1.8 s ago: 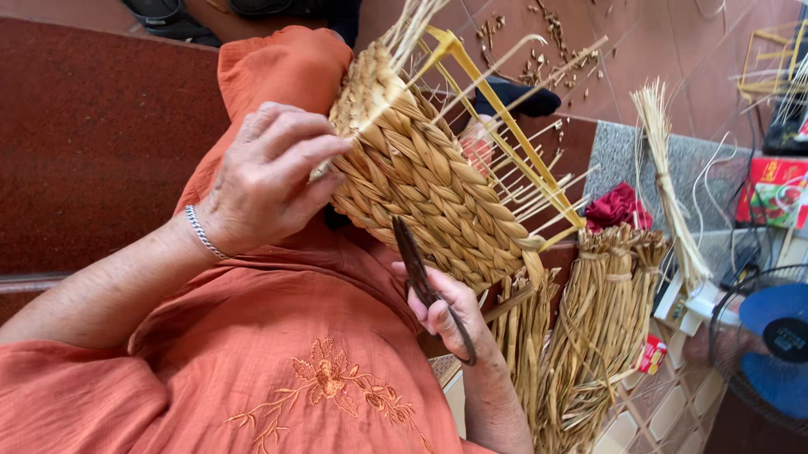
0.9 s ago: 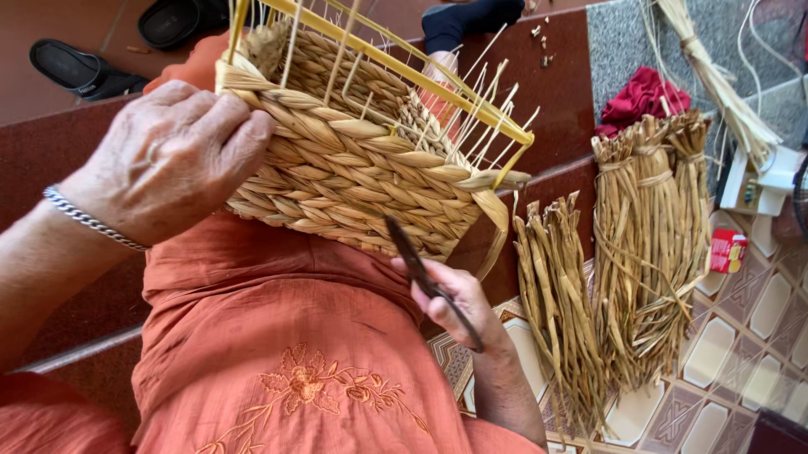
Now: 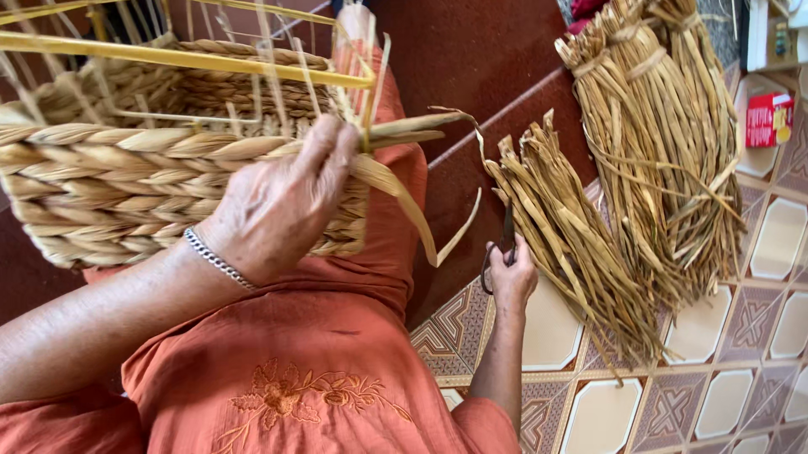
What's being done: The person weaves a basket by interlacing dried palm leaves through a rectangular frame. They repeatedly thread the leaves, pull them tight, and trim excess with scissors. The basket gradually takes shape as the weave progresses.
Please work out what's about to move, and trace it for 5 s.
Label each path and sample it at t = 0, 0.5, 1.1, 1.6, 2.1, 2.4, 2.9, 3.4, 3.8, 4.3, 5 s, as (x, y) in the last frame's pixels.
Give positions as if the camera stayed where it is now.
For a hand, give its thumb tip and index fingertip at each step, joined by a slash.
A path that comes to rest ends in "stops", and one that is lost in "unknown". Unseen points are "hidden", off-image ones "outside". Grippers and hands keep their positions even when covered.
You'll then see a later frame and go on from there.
woven basket with yellow frame: (189, 151) (254, 152) (242, 157) (220, 150) (242, 49) (275, 39) (233, 52) (231, 38) outside outside outside
black scissors: (502, 250) (483, 305) (483, 305) (483, 305) (483, 305) (483, 305) (483, 305) hidden hidden hidden hidden
left hand: (309, 177)/(342, 126) (361, 160)/(376, 158) (387, 169)/(384, 167) (344, 125)/(334, 135) outside outside/(67, 9) (44, 14)/outside (57, 16)/(59, 0) (61, 36)/outside (36, 33)/(13, 16) outside
right hand: (491, 246)/(514, 233) (511, 284)/(520, 276) (482, 142)/(488, 136) (438, 116)/(419, 133) outside (440, 20)/(460, 2) (405, 62)/(425, 39) (265, 45)/(269, 28) outside outside outside

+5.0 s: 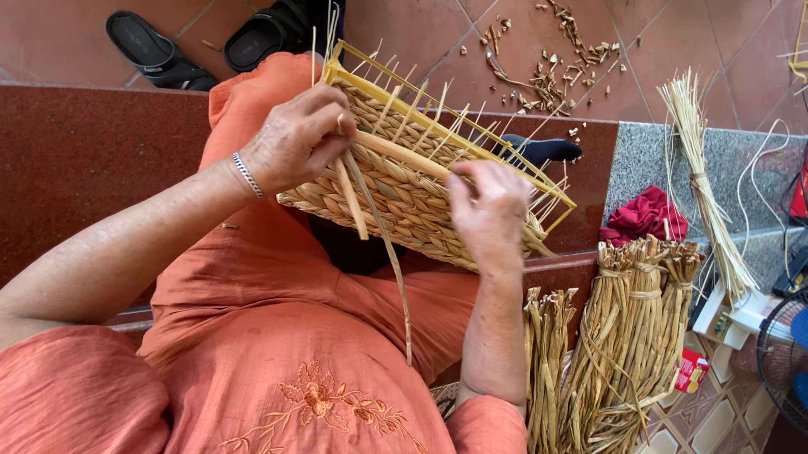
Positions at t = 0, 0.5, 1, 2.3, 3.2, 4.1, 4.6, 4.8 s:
woven basket with yellow frame: (417, 164) (422, 177) (416, 173) (423, 178) (431, 183) (431, 177) (427, 180) (416, 184)
left hand: (352, 142)/(350, 129) (358, 133)/(356, 125) (350, 123)/(357, 78) (364, 146)/(360, 129) (352, 164)/(356, 160) (410, 126)/(415, 109) (422, 131)/(407, 130) (407, 135)/(392, 131)
right hand: (448, 172)/(454, 171) (357, 145)/(387, 156) (336, 191)/(363, 178) (356, 172)/(352, 163) (371, 159)/(397, 170) (426, 139)/(425, 131) (421, 142)/(421, 137) (419, 139)/(416, 138)

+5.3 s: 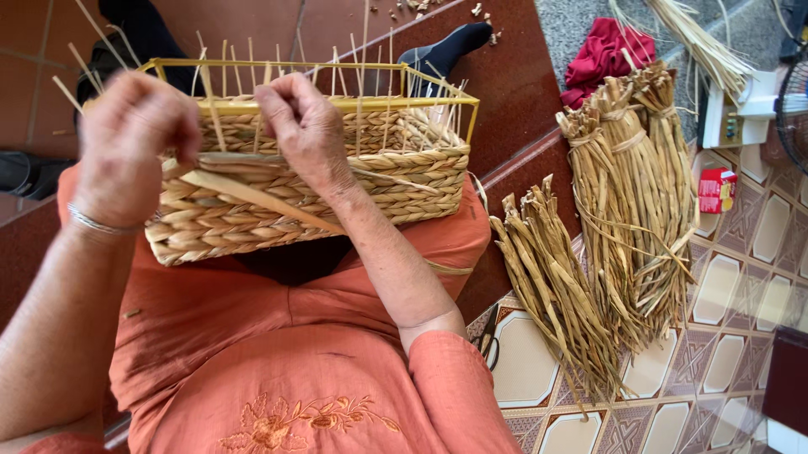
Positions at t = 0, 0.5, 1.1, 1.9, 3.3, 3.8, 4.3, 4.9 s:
woven basket with yellow frame: (309, 164) (299, 144) (301, 154) (319, 165) (302, 132) (296, 132) (292, 129) (299, 124)
left hand: (168, 104)/(171, 127) (182, 105)/(185, 101) (287, 102)/(289, 108) (366, 109)/(361, 111) (132, 85)/(120, 66) (185, 59)/(195, 64) (139, 68)/(130, 34) (226, 120)/(211, 111)
right hand: (246, 73)/(248, 88) (333, 96)/(333, 85) (325, 111)/(333, 87) (414, 97)/(416, 97) (359, 83)/(363, 104) (339, 86)/(360, 93) (273, 132)/(279, 111) (269, 147)/(279, 139)

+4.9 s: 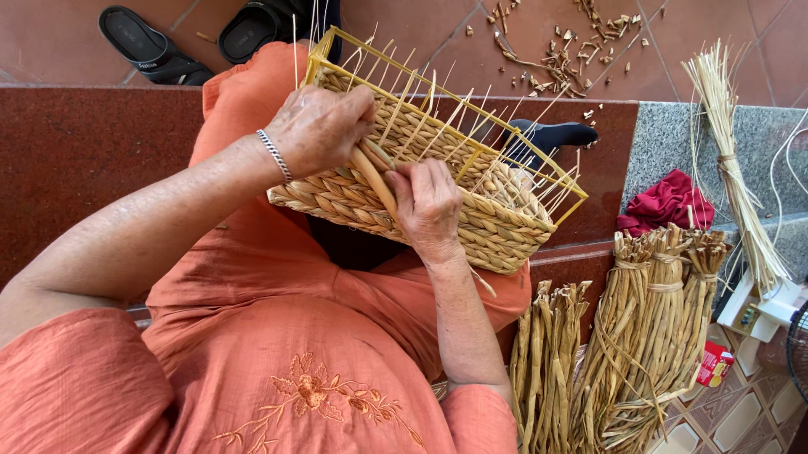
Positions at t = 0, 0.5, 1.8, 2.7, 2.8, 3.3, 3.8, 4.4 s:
woven basket with yellow frame: (423, 164) (424, 161) (420, 163) (414, 170) (414, 171) (413, 160) (418, 167) (408, 183)
left hand: (364, 130)/(358, 118) (362, 122)/(366, 114) (373, 155)/(369, 142) (388, 148)/(402, 145) (375, 160)/(405, 149) (392, 182)/(394, 160) (376, 176)/(390, 166) (394, 157)/(393, 144)
right hand: (389, 170)/(402, 169) (389, 219)/(409, 208) (386, 156)/(413, 165) (379, 187)/(394, 186) (385, 182)/(396, 179) (404, 167)/(407, 166) (401, 161)/(422, 168) (446, 220)/(462, 226)

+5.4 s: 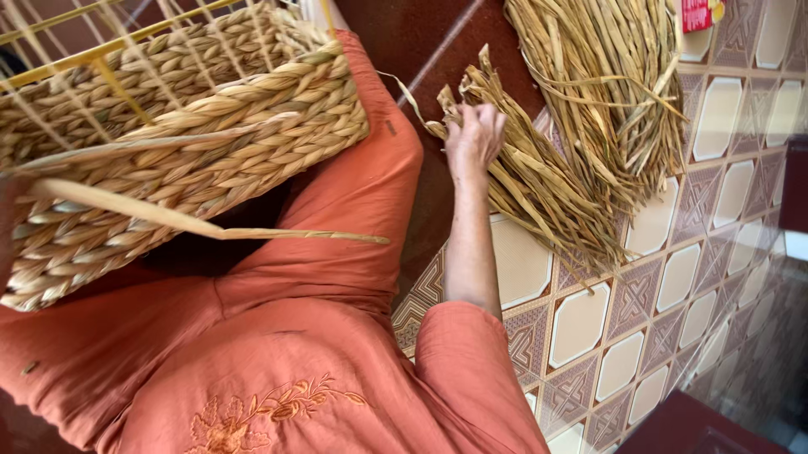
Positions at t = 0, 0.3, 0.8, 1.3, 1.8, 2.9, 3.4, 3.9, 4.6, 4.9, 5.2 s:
woven basket with yellow frame: (170, 132) (112, 124) (33, 96) outside (15, 79) (28, 78) (39, 84) (9, 87) (38, 93) (35, 90) (36, 86)
long dried palm leaf strand: hidden (487, 152) (261, 103) (248, 88) (263, 113) (210, 146) (217, 176) (197, 178) (291, 47) (253, 17) (294, 53)
left hand: (60, 196)/(38, 186) (36, 153)/(9, 152) (5, 172)/outside outside outside (33, 102)/outside (12, 104)/outside outside (25, 94)/(52, 29) (103, 130)/(91, 101) (79, 76)/(49, 52)
right hand: (452, 114)/(457, 99) (423, 84)/(434, 72) (17, 125)/(23, 109) outside/(7, 105) (62, 126)/(44, 104) (96, 33)/(110, 23) (84, 92)/(124, 76) (139, 125)/(154, 106) (155, 76)/(173, 57) (51, 46)/(73, 30) (124, 26)/(130, 20)

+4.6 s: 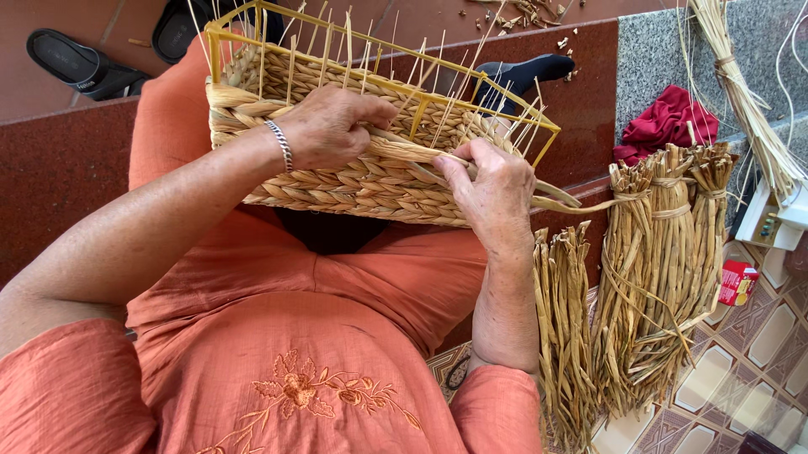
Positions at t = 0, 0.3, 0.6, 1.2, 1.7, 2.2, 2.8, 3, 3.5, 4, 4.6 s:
woven basket with yellow frame: (372, 126) (373, 124) (376, 123) (377, 125) (368, 138) (379, 151) (373, 138) stops
long dried palm leaf strand: (537, 202) (536, 181) (533, 204) (520, 199) (512, 210) (557, 236) (562, 233) (552, 233) (552, 238) (544, 251) (536, 252)
left hand: (369, 124)/(410, 105) (387, 165)/(391, 145) (409, 138)/(403, 117) (394, 119)/(391, 105) (392, 116)/(396, 89) (404, 144)/(425, 133) (395, 157)/(393, 150) (403, 141)/(400, 128) (401, 145)/(413, 127) (430, 120)/(424, 106) (413, 150)/(393, 159)
right hand: (439, 158)/(457, 156) (425, 126)/(443, 127) (444, 126)/(449, 125) (401, 147)/(422, 151) (524, 207)/(541, 230) (478, 248)/(489, 212) (471, 185)/(469, 181) (450, 166)/(450, 156) (451, 146)/(462, 144) (427, 128)/(419, 112) (416, 128)/(408, 119)

